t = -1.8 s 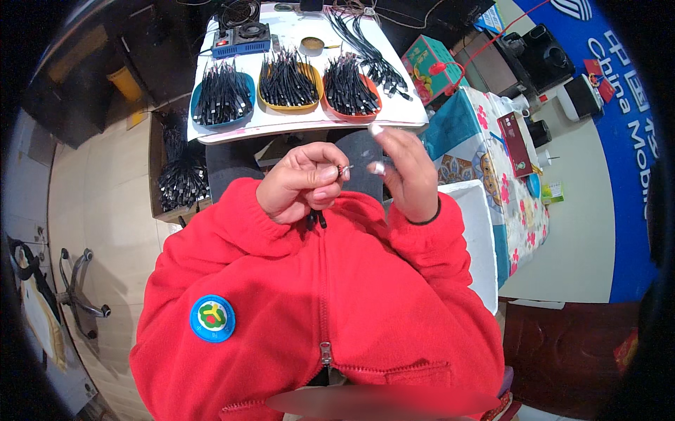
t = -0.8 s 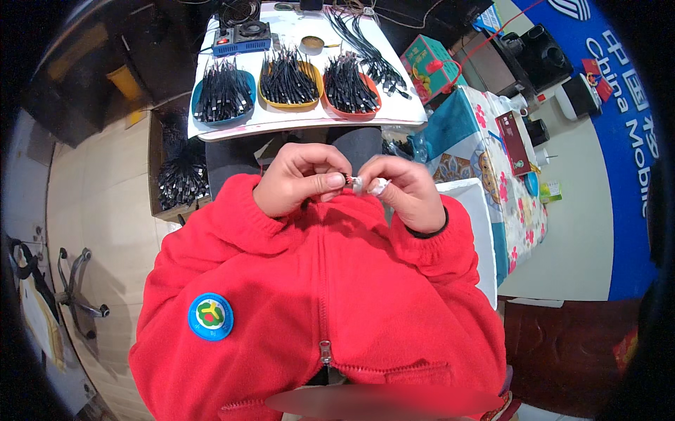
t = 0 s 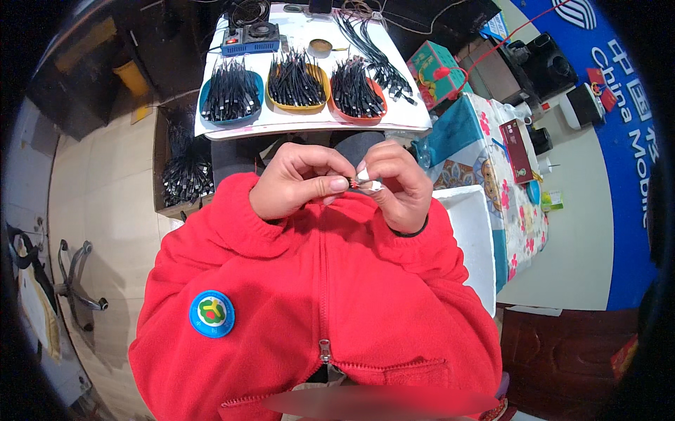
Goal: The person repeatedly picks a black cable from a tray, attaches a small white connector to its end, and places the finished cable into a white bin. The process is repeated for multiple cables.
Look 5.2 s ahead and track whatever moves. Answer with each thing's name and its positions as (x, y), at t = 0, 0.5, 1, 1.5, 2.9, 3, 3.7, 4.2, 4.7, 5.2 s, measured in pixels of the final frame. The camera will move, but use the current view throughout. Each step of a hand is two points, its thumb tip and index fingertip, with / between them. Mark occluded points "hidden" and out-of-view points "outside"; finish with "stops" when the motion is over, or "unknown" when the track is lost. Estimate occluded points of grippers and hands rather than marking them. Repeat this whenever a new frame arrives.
black cable bundle: (351, 183) (341, 151) (333, 24) (310, 48) (248, 31) (247, 31) (246, 33) (256, 23) (311, 92) (555, 231)
left hand: (344, 182)/(354, 180) (336, 153)/(343, 150) (330, 25)/(329, 23) (304, 46)/(303, 47) (246, 31)/(247, 29) (245, 32)/(246, 29) (241, 32)/(243, 31) (253, 26)/(255, 22) (342, 43)/(341, 34) (357, 125)/(366, 112)
right hand: (358, 190)/(365, 174) (345, 150)/(352, 143) (280, 180)/(274, 179) (280, 180)/(275, 181) (283, 181)/(279, 184) (283, 181)/(279, 184) (284, 180)/(279, 183) (283, 181)/(280, 183) (319, 139)/(322, 107) (542, 232)/(537, 223)

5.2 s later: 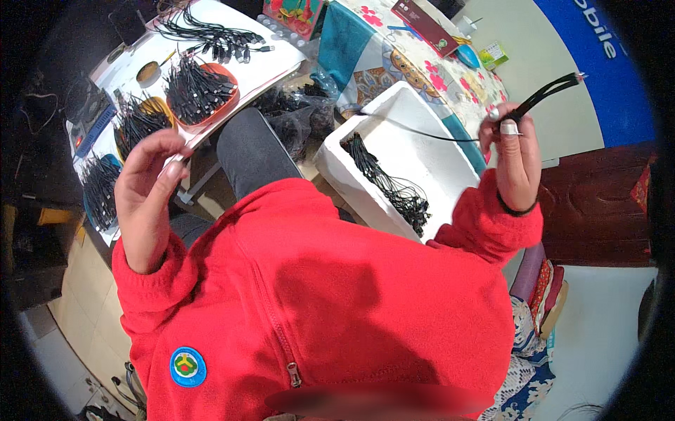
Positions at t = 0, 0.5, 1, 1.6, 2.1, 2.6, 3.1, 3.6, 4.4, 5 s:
black cable bundle: (517, 114) (372, 168) hidden hidden hidden hidden hidden hidden hidden hidden
black cable bundle: hidden hidden hidden (79, 178) (97, 165) (150, 200) (153, 181) (154, 201) (158, 189) (179, 182)
short black cable: hidden hidden hidden (141, 117) (127, 98) (173, 204) hidden hidden hidden hidden
left hand: (175, 164)/(177, 139) (177, 190)/(179, 181) (101, 172)/(94, 180) (77, 174)/(77, 174) (97, 172)/(102, 166) (128, 182)/(131, 168) (147, 190)/(155, 177) (146, 204)/(162, 206) (154, 197)/(160, 185) (176, 187)/(179, 176)
right hand: (498, 122)/(485, 111) (369, 165)/(374, 167) (317, 126)/(328, 125) (144, 115)/(155, 109) (128, 111)/(130, 102) (151, 185)/(153, 175) (163, 177)/(160, 164) (160, 188)/(156, 181) (163, 178)/(158, 173) (178, 165)/(159, 167)

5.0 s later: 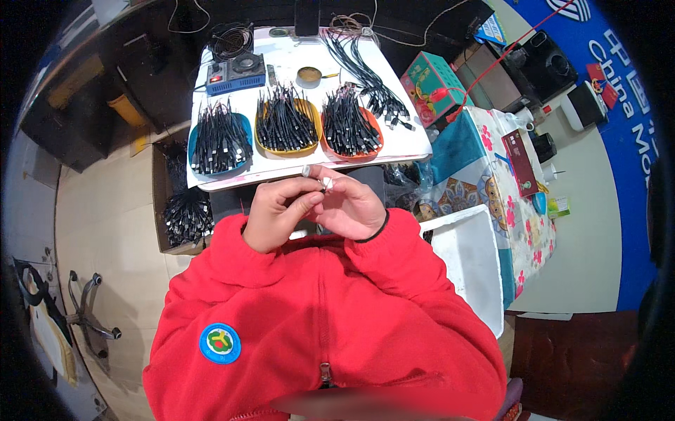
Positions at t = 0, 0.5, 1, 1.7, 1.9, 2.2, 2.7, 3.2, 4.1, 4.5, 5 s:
black cable bundle: (321, 194) (315, 181) (305, 169) (327, 183) (330, 187) (331, 191) (336, 202) (328, 200) (356, 151) (307, 198) (302, 247)
short black cable: hidden (360, 113) (340, 161) hidden hidden hidden hidden hidden hidden hidden hidden
long black USB cable: hidden hidden hidden hidden hidden hidden hidden hidden (350, 174) (331, 123) (330, 276)
left hand: (316, 196)/(322, 189) (308, 174)/(313, 173) (301, 156)/(309, 146) (320, 187)/(327, 180) (326, 189)/(334, 184) (324, 191)/(334, 188) (329, 202)/(340, 200) (325, 197)/(331, 203) (368, 105)/(379, 113) (325, 142)/(338, 153) (326, 203)/(334, 217)
right hand: (331, 181)/(310, 169) (368, 109)/(370, 111) (349, 149)/(350, 145) (340, 188)/(343, 179) (340, 192)/(343, 183) (341, 194)/(346, 190) (352, 196)/(341, 185) (352, 145)/(343, 141) (344, 221)/(351, 216) (337, 204)/(337, 195) (349, 171)/(350, 157)

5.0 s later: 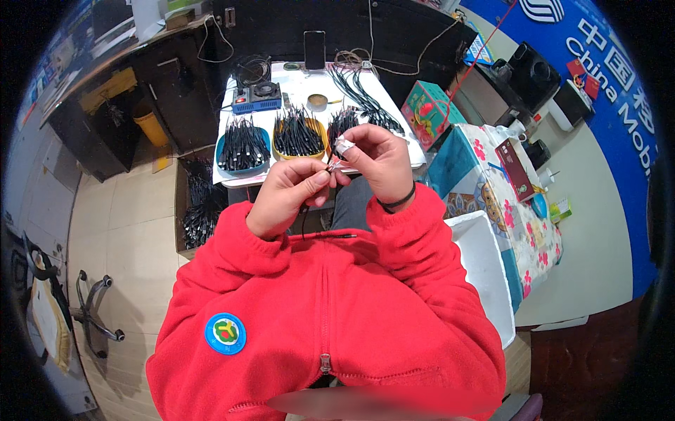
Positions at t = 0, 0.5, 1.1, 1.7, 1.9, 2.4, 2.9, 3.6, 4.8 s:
black cable bundle: (306, 208) (334, 177) (318, 161) (329, 169) (334, 180) (340, 190) (338, 187) (339, 198) (346, 203)
left hand: (325, 170)/(331, 183) (333, 180)/(344, 179) (315, 161)/(327, 161) (325, 172)/(335, 171) (327, 183)/(337, 183) (334, 192)/(344, 194) (334, 190)/(340, 195) (334, 200)/(338, 208) (337, 214)/(339, 202)
right hand: (342, 149)/(343, 140) (342, 149)/(342, 142) (341, 155)/(342, 144) (344, 167)/(337, 160) (350, 168)/(338, 158) (349, 180)/(340, 164) (356, 165)/(352, 181) (363, 201)/(353, 187) (356, 213)/(355, 196)

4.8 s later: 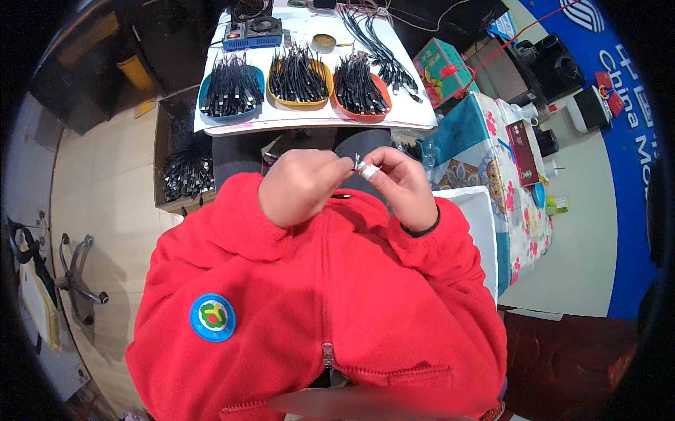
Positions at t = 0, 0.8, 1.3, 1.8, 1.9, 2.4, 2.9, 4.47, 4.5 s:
black cable bundle: (354, 167) (346, 181) (336, 170) (338, 160) (334, 158) (325, 160) (346, 152) (328, 92) (328, 90)
left hand: (343, 179)/(347, 166) (338, 180)/(344, 180) (330, 170)/(338, 167) (328, 163)/(336, 160) (323, 160)/(331, 157) (318, 160)/(326, 160) (338, 153)/(345, 151) (320, 96)/(328, 94) (321, 94)/(330, 93)
right hand: (365, 180)/(365, 160) (359, 179)/(361, 167) (369, 170)/(374, 151) (356, 162)/(359, 149) (353, 161)/(356, 147) (352, 163)/(344, 154) (362, 155)/(365, 144) (336, 98)/(340, 85) (334, 97)/(340, 79)

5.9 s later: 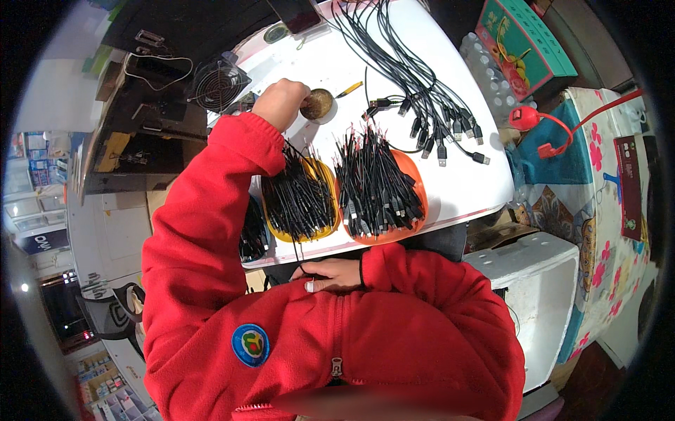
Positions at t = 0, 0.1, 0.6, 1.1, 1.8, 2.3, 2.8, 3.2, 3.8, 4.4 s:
black cable bundle: (297, 247) (298, 247) (291, 251) (278, 262) (279, 257) (282, 259) (269, 296) (441, 363) (439, 363) outside
left hand: (298, 100)/(303, 99) (298, 101)/(303, 99) (263, 109)/(261, 106) (227, 121)/(225, 118) (229, 115)/(228, 114) (227, 114)/(227, 112) (263, 294)/(263, 279) (431, 387)/(439, 379) (421, 395)/(431, 385) (370, 381)/(392, 356)
right hand: (304, 289)/(294, 281) (304, 289)/(294, 281) (307, 294)/(295, 283) (292, 297)/(279, 285) (291, 293)/(280, 281) (294, 292)/(284, 281) (309, 310)/(299, 269) (400, 352)/(392, 336) (391, 351)/(383, 332) outside/(506, 412)

